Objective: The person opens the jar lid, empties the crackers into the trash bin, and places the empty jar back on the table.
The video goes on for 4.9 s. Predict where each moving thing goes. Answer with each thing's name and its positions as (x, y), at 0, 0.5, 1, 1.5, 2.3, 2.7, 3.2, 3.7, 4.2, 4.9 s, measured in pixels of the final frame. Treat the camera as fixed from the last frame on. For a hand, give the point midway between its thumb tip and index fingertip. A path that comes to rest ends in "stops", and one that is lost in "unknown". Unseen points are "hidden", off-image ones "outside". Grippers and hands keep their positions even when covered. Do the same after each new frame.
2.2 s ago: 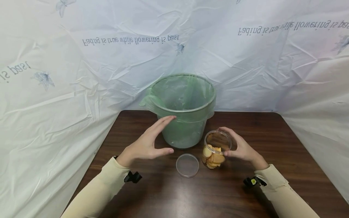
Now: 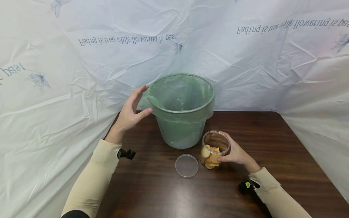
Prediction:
left hand: (148, 97) (148, 94) (148, 91) (148, 89) stops

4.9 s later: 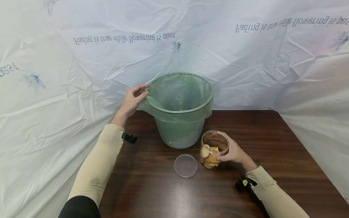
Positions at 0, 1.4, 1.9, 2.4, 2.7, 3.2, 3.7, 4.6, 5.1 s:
clear plastic jar: (214, 149) (219, 144) (220, 141) (221, 138) (223, 135) (226, 132) (230, 127) (234, 122) (235, 119)
bunch of round golden crackers: (210, 156) (215, 152) (217, 149) (218, 145) (219, 143) (222, 139) (226, 136) (229, 131) (230, 127)
right hand: (217, 147) (222, 140) (223, 137) (225, 133) (227, 131) (230, 127) (234, 123) (237, 119) (239, 115)

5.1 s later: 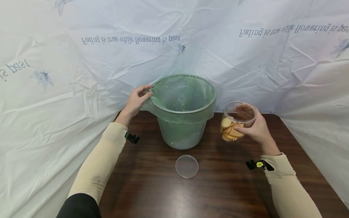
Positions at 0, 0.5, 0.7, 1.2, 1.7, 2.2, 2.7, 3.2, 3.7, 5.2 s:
clear plastic jar: (237, 121) (238, 118) (238, 117) (238, 114) (239, 111) (239, 108) (239, 107) (240, 104) (239, 102) (237, 94)
bunch of round golden crackers: (232, 129) (233, 126) (233, 125) (234, 123) (235, 120) (235, 117) (236, 115) (237, 112) (236, 110) (236, 101)
right hand: (241, 117) (242, 114) (242, 112) (242, 110) (243, 107) (242, 104) (242, 103) (243, 101) (241, 98) (240, 91)

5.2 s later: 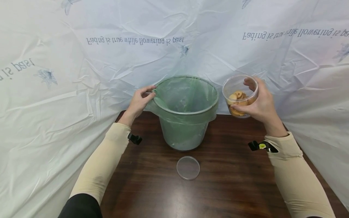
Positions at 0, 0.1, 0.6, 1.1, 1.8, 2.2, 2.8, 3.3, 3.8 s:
clear plastic jar: (240, 96) (240, 96) (239, 92) (239, 90) (238, 88) (238, 87) (237, 85) (235, 84) (232, 83)
bunch of round golden crackers: (238, 103) (238, 102) (238, 100) (238, 98) (237, 96) (237, 94) (237, 92) (237, 90) (235, 88)
right hand: (242, 93) (242, 93) (241, 90) (241, 88) (239, 87) (239, 85) (238, 83) (237, 84) (234, 83)

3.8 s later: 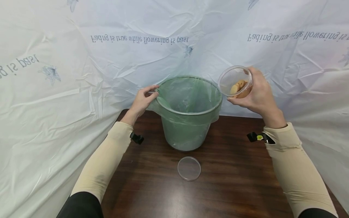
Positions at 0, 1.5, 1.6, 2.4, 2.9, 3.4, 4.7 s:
clear plastic jar: (237, 84) (230, 83) (229, 83) (228, 84) stops
bunch of round golden crackers: (239, 89) (232, 89) (231, 89) (230, 88) (229, 89) (227, 89) (226, 87)
right hand: (239, 84) (231, 84) (231, 83) (230, 83) (229, 84) (227, 83) (223, 82)

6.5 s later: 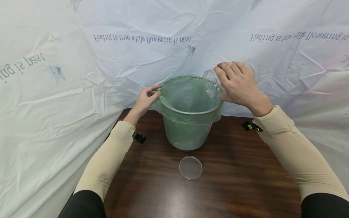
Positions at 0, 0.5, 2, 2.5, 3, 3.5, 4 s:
bunch of round golden crackers: hidden hidden (244, 71) (244, 71) (243, 71) (217, 93) (217, 93)

